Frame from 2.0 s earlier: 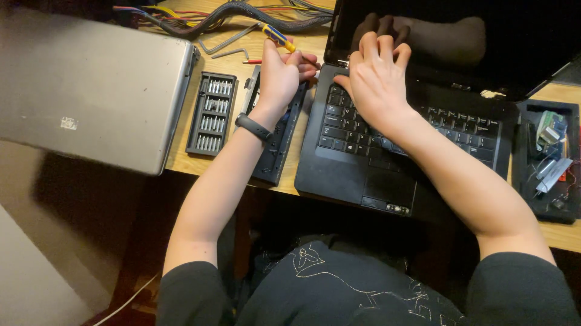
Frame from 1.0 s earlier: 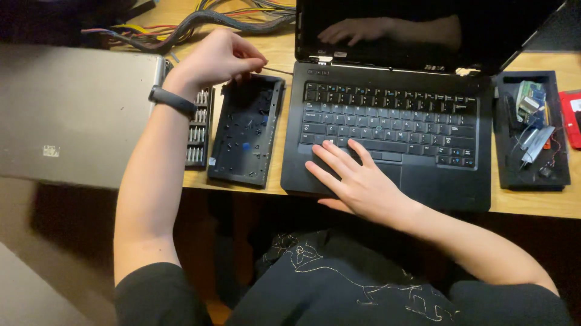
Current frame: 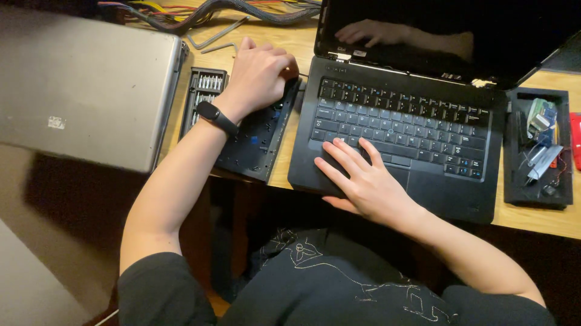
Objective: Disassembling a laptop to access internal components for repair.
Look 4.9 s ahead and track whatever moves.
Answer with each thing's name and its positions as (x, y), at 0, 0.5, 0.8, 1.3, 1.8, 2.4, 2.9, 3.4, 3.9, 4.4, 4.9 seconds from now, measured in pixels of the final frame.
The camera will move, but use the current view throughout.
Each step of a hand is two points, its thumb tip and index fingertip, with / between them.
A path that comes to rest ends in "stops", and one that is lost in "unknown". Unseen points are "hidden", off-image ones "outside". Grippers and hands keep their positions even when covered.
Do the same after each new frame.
yellow and blue screwdriver: (286, 71) (293, 73) (290, 76) (295, 83) (299, 84) (296, 95) (295, 100) (292, 101) (288, 108) (290, 117) (298, 93)
left hand: (282, 73)/(289, 73) (287, 77)/(286, 80) (286, 80)/(283, 81) (285, 89)/(280, 90) (283, 90)/(281, 91) (285, 104)/(282, 101) (284, 108)/(284, 103) (291, 106)/(286, 102) (283, 114)/(276, 110) (283, 116)/(279, 117) (291, 101)/(295, 98)

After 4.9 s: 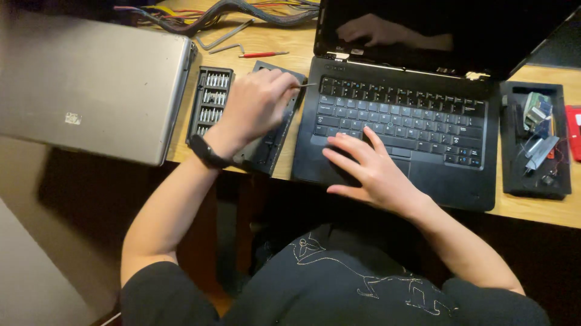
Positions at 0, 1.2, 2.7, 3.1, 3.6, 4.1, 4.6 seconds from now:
yellow and blue screwdriver: (296, 87) outside (217, 50) (250, 48) stops
black keyboard bezel frame: (406, 79) (406, 79) (406, 79) (406, 79) (409, 74) (409, 68) (400, 68)
left hand: (291, 98)/(295, 95) (303, 64)/(305, 55) (220, 57)/(214, 52) (288, 58)/(280, 55) (323, 64)/(303, 59) (313, 52)/(300, 51) (456, 136)/(470, 110)
right hand: (334, 190)/(327, 152) (563, 155)/(569, 146) (372, 166)/(372, 141) (488, 116)/(492, 104) (494, 92)/(506, 83) (496, 87)/(514, 76) (492, 84)/(511, 74)

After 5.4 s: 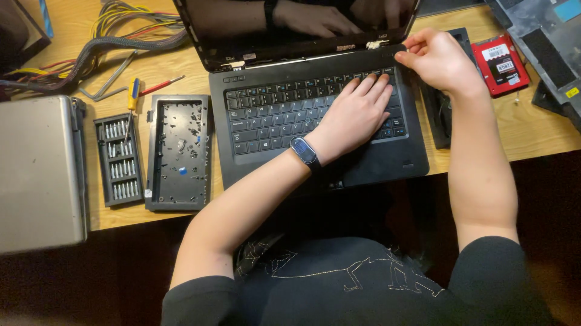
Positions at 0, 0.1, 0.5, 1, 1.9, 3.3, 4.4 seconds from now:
left hand: (386, 116)/(387, 85) (385, 115)/(385, 86) (386, 112)/(388, 85) (386, 116)/(387, 87) (383, 114)/(384, 96) (319, 104)/(320, 78) (321, 106)/(319, 78)
right hand: (399, 57)/(406, 48) (402, 51)/(408, 44) (398, 54)/(406, 44) (393, 70)/(406, 38) (388, 77)/(405, 47) (400, 28)/(388, 34) (346, 73)/(348, 47)

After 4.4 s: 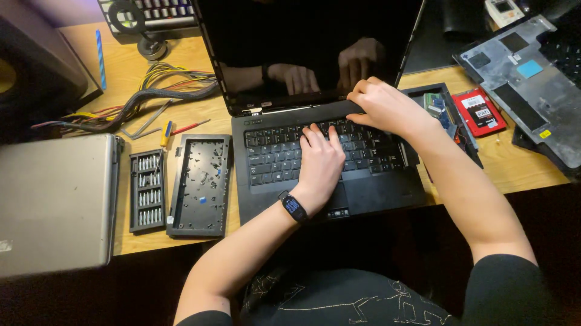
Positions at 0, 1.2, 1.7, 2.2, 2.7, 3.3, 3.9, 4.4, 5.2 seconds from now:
black keyboard bezel frame: (320, 113) (320, 115) (319, 116) (319, 118) (319, 113) (315, 114) (320, 109) (329, 100) (321, 110)
left hand: (329, 147)/(327, 124) (328, 149)/(324, 126) (321, 150)/(318, 129) (317, 155)/(313, 132) (318, 156)/(315, 133) (317, 162)/(307, 140) (309, 170)/(297, 142) (314, 167)/(302, 139) (309, 168)/(296, 146)
right hand: (351, 120)/(351, 99) (329, 123)/(334, 105) (328, 125)/(334, 106) (314, 128)/(315, 110) (315, 124)/(316, 105) (293, 131)/(293, 110) (291, 132)/(290, 109) (292, 118)/(283, 103) (287, 128)/(280, 114)

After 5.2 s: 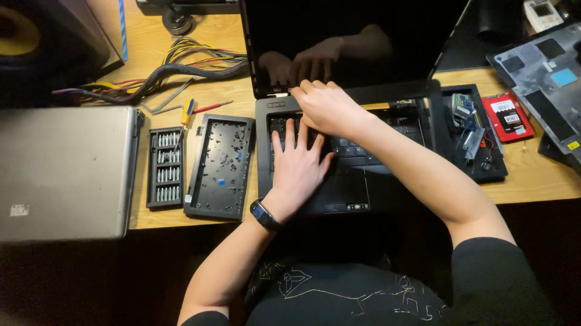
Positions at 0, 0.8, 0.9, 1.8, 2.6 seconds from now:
black keyboard bezel frame: (346, 96) (345, 89) (347, 87) (362, 128) (435, 170)
left hand: (329, 155)/(318, 131) (308, 170)/(293, 142) (306, 167)/(293, 141) (242, 159)/(257, 154) (301, 168)/(323, 176)
right hand: (309, 112)/(304, 97) (274, 99)/(271, 70) (276, 96)/(272, 67) (449, 134)/(478, 89) (560, 174)/(544, 177)

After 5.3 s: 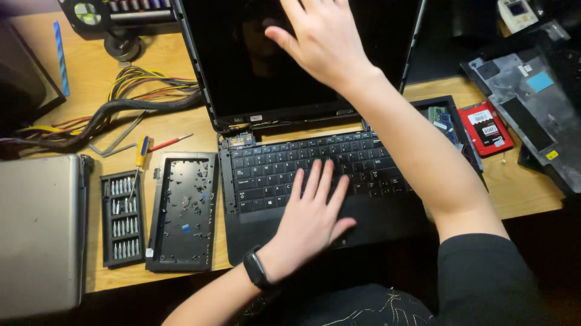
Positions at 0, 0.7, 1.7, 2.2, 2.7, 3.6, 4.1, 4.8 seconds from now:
yellow and blue screwdriver: (141, 159) (141, 159) (141, 159) (141, 159) (141, 159) (147, 169) (142, 170) (142, 170)
left hand: (348, 218)/(342, 174) (340, 244)/(359, 215) (319, 255)/(319, 215) (314, 245)/(312, 210) (256, 234)/(252, 210) (148, 162)/(139, 167) (184, 141)/(185, 141) (365, 290)/(370, 271)

